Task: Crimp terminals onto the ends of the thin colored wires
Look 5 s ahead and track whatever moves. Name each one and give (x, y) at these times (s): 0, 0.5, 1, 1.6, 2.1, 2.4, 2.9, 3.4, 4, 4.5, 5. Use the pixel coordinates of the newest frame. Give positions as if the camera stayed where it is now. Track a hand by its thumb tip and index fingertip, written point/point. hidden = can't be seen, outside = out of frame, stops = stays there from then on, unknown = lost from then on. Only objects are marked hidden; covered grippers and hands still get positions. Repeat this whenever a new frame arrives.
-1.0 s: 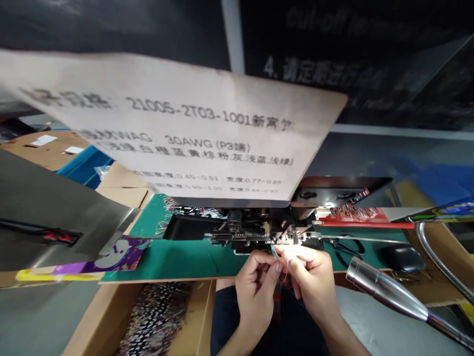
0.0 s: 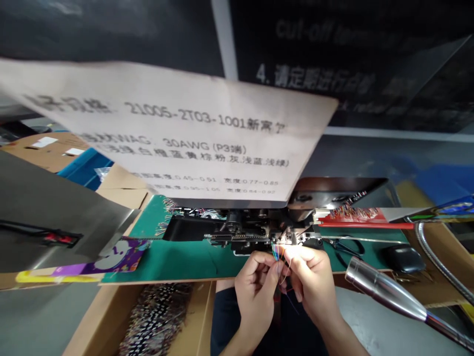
right hand: (283, 247)/(282, 276) (285, 244)/(275, 261) (283, 246)/(275, 265) (285, 243)/(275, 264) (283, 246)/(277, 269) (283, 248)/(278, 269) (284, 243)/(275, 262) (282, 248)/(276, 271) (284, 244)/(274, 261) (283, 247)/(276, 270) (283, 242)/(273, 262)

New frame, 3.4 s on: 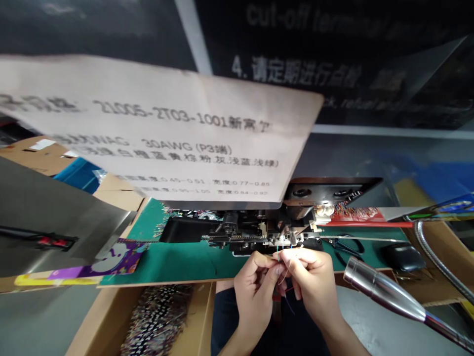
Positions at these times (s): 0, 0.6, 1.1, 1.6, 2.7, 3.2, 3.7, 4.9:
bundle of thin colored wires: hidden hidden hidden hidden hidden (208, 242) (215, 298) (266, 314)
left hand: (277, 259)/(274, 276) (276, 257)/(274, 269) (281, 259)/(275, 274) (279, 258)/(274, 270) (215, 257)/(211, 244) (199, 247)/(206, 235) (212, 294)/(209, 281) (260, 305)/(261, 308)
right hand: (280, 248)/(275, 272) (282, 245)/(273, 261) (282, 248)/(275, 271) (282, 243)/(272, 262) unknown

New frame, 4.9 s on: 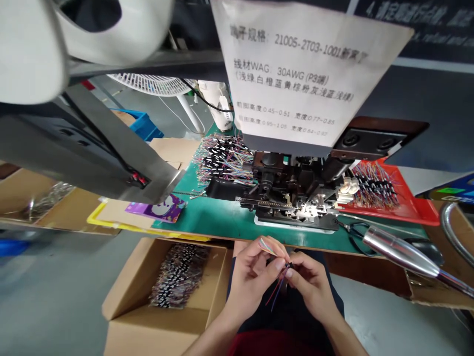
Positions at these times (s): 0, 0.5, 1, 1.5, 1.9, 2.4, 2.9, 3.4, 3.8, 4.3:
bundle of thin colored wires: (284, 268) (288, 266) (293, 264) (293, 259) (290, 262) (286, 268) (293, 269) (294, 265) stops
left hand: (282, 257)/(282, 260) (290, 257)/(282, 260) (293, 257)/(291, 263) (292, 258)/(287, 262) (295, 258)/(286, 263) (287, 247)/(284, 259) (296, 262)/(293, 264) (301, 264)/(288, 269) (297, 265)/(291, 268) (299, 267)/(290, 272)
right hand: (283, 270)/(281, 272) (281, 276)/(278, 272) (292, 258)/(294, 262) (298, 258)/(293, 257) (294, 263)/(291, 263) (296, 276)/(285, 276) (295, 261)/(295, 260) (294, 261)/(292, 264) (310, 245)/(303, 244) (295, 259)/(289, 261)

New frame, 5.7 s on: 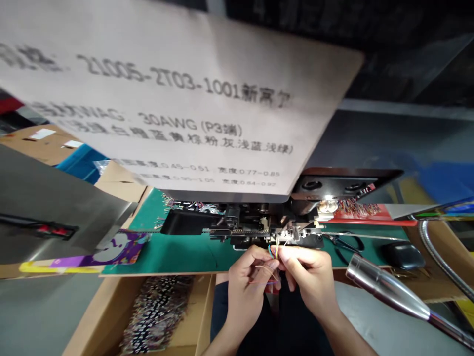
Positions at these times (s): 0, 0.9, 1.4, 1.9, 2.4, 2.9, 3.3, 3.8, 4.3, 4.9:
right hand: (280, 249)/(273, 272) (283, 236)/(276, 261) (278, 250)/(272, 263) (280, 245)/(281, 276) (283, 240)/(277, 263) (281, 244)/(271, 257) (281, 247)/(271, 258) (285, 240)/(278, 262) (281, 245)/(272, 257) (283, 238)/(275, 263)

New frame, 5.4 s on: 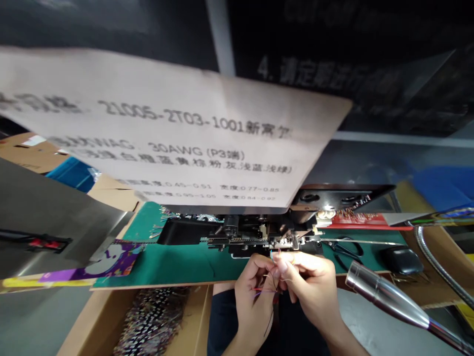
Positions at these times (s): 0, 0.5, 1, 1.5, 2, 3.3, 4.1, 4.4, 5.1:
right hand: (276, 257)/(271, 270) (284, 248)/(272, 270) (284, 246)/(272, 269) (282, 250)/(272, 272) (283, 245)/(273, 269) (280, 252)/(277, 278) (282, 247)/(274, 269) (279, 252)/(271, 270) (284, 245)/(275, 267)

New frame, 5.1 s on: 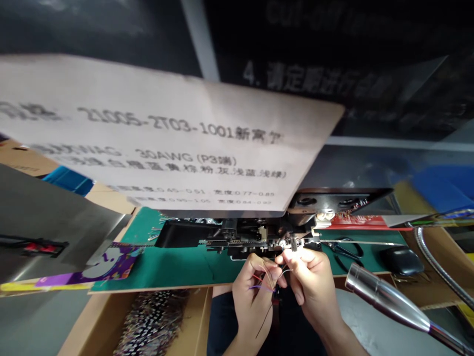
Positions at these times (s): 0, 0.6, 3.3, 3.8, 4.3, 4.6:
bundle of thin colored wires: hidden hidden hidden (171, 231) (198, 307) (234, 319)
right hand: (283, 246)/(274, 269) (281, 252)/(276, 281) unknown

